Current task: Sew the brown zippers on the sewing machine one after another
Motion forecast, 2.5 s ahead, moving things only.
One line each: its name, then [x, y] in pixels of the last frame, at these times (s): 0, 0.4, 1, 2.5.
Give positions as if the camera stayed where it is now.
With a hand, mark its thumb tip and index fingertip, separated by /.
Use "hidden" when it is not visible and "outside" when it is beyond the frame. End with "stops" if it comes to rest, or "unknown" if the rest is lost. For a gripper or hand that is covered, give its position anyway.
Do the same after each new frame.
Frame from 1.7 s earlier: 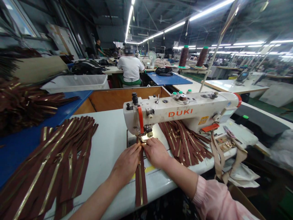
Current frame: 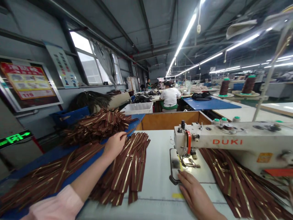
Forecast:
left hand: [128, 140]/[126, 137] [142, 163]/[141, 154] [171, 187]/[172, 176] [188, 192]/[189, 183]
right hand: [181, 187]/[175, 176] [184, 184]/[179, 181] [217, 165]/[212, 163] [221, 168]/[221, 163]

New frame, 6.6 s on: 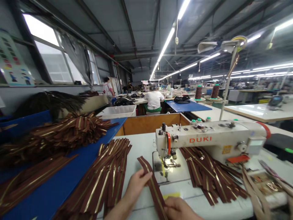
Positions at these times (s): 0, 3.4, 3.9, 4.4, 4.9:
brown zipper with gold teeth: [153, 186] [167, 170] stops
left hand: [154, 173]/[153, 176] [169, 176]/[169, 169] [169, 176]/[169, 169] [170, 186]/[170, 176] [171, 201]/[174, 192]
right hand: [162, 212]/outside [165, 158]/[164, 157] [165, 158]/[164, 156] unknown

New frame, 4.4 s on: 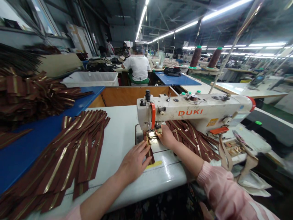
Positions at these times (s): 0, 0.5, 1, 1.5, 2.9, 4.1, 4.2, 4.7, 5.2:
brown zipper with gold teeth: [148, 144] [148, 143] [148, 144] [148, 143] [147, 142] [147, 138] [146, 137] [147, 135] [147, 134]
left hand: [150, 157]/[151, 147] [150, 170]/[154, 162] [149, 171]/[155, 164] [146, 167]/[154, 161] [149, 170]/[155, 164] [149, 162]/[154, 157] [148, 160]/[153, 154] [148, 152]/[150, 144] [146, 145]/[148, 139]

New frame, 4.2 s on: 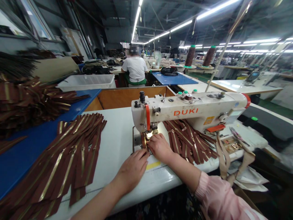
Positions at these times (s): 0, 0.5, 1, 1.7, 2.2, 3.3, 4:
brown zipper with gold teeth: [144, 138] [144, 136] [144, 135] [136, 140] [135, 142] [119, 163] [97, 174]
left hand: [146, 161]/[151, 155] [146, 154]/[148, 146] [144, 146]/[145, 140] [137, 152]/[138, 156] [133, 148]/[143, 148] [93, 179]/[105, 162] [140, 153]/[143, 156]
right hand: [147, 146]/[148, 147] [147, 144]/[147, 145] [148, 143]/[149, 145] [149, 144]/[148, 146] [149, 153]/[147, 154] [138, 149]/[142, 148] [152, 150]/[145, 146]

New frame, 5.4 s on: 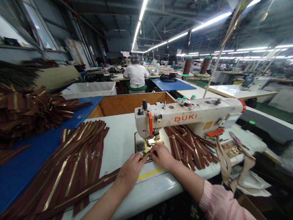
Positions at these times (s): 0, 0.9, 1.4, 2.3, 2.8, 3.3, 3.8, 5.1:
brown zipper with gold teeth: [102, 182] [146, 191] [148, 190] [150, 187] [151, 184] [151, 183] [151, 184] [157, 188]
left hand: [141, 162]/[149, 158] [146, 165]/[152, 162] [145, 166]/[152, 161] [146, 157]/[150, 151] [146, 155]/[151, 149] [146, 154]/[151, 149] [147, 155]/[151, 150] [158, 180]/[162, 174]
right hand: [152, 153]/[150, 154] [150, 151]/[149, 152] [149, 150]/[149, 152] [150, 158]/[151, 159] [151, 156]/[152, 157] [151, 154]/[152, 157] [151, 154]/[152, 156] [157, 167]/[154, 169]

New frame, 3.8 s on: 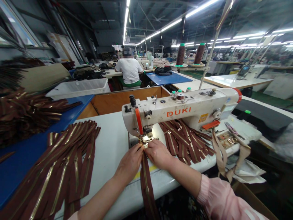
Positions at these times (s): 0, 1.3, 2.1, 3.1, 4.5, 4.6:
brown zipper with gold teeth: [146, 182] [151, 187] [150, 188] [150, 187] [149, 180] [146, 174]
left hand: [141, 153]/[145, 148] [152, 179]/[157, 172] [144, 172]/[150, 166] [144, 168]/[150, 163] [142, 156]/[146, 149] [141, 156]/[145, 149]
right hand: [145, 152]/[146, 154] [151, 165]/[148, 167] [149, 170]/[149, 170] [151, 170]/[151, 169] [147, 155]/[147, 154] [146, 153]/[146, 152]

